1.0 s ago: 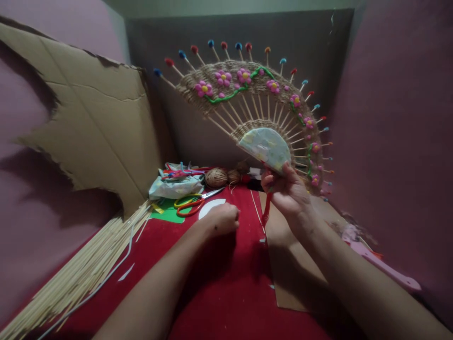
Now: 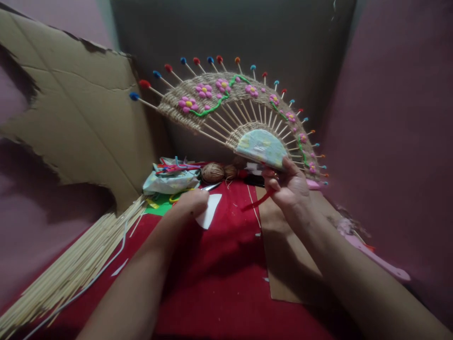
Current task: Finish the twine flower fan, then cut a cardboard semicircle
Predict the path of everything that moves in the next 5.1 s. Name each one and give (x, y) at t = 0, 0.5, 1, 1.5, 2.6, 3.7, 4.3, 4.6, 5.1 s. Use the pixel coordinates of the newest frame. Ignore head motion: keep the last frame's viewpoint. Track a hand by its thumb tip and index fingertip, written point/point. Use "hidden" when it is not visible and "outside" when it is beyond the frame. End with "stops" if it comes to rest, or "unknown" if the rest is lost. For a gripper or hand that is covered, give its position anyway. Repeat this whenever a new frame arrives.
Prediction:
twine flower fan: (255, 117) (253, 121) (256, 121) (254, 125) (253, 118) (248, 126) (243, 135) (242, 137) (243, 139)
left hand: (218, 203)/(211, 209) (275, 216)/(275, 228) (214, 192)/(207, 202) (246, 223)/(241, 226) (224, 188)/(222, 186) (218, 171)/(216, 170) (220, 176)/(217, 173) stops
right hand: (282, 156)/(280, 157) (280, 158)/(278, 159) (279, 158)/(278, 159) (277, 160)/(274, 161) (272, 158)/(267, 159) (262, 166)/(259, 165) (256, 172)/(256, 167) stops

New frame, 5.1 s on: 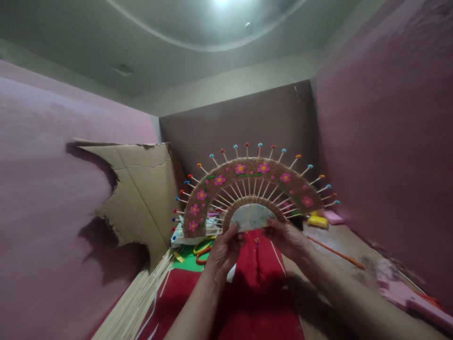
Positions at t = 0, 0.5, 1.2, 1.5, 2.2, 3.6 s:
twine flower fan: (251, 189) (250, 189) (251, 190) (249, 191) (249, 192) (240, 134)
left hand: (239, 226)/(235, 222) (239, 224)/(239, 223) (215, 148)/(218, 148) (213, 153)/(216, 153) (214, 153)/(215, 157) (222, 192)/(221, 188)
right hand: (267, 219)/(268, 213) (268, 218)/(268, 213) (268, 222)/(265, 212) (266, 223)/(264, 209) (266, 223)/(264, 211) (252, 162)/(254, 161)

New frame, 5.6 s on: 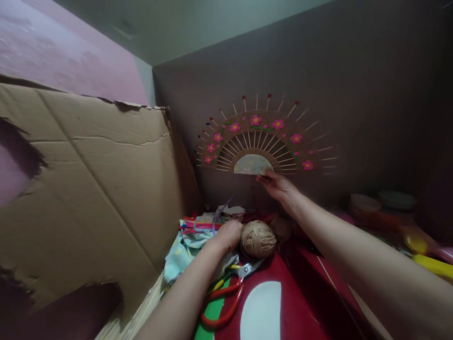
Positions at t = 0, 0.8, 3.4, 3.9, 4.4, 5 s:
twine flower fan: (253, 142) (260, 137) (262, 179) (262, 187) (262, 188) (268, 195)
right hand: (265, 172)/(267, 169) (270, 167)/(274, 165) (285, 210)/(281, 201) (282, 207)/(276, 205) (285, 203)/(283, 206) (306, 209)/(301, 214)

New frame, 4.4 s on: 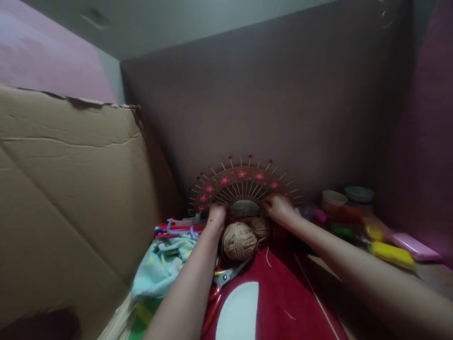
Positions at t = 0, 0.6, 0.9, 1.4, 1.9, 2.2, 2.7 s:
right hand: (265, 203)/(264, 207) (280, 209)/(276, 214) (291, 255)/(285, 261) outside outside outside outside

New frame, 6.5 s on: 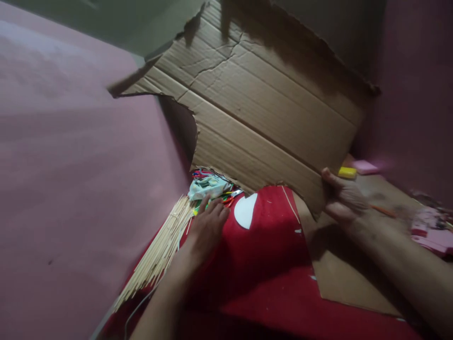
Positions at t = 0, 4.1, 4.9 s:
large torn cardboard sheet: (265, 109) (258, 207) (258, 207)
white half paper plate: (245, 211) (265, 229) (263, 222)
right hand: (322, 169)/(322, 168) (288, 231)/(266, 218) (268, 217)/(269, 215)

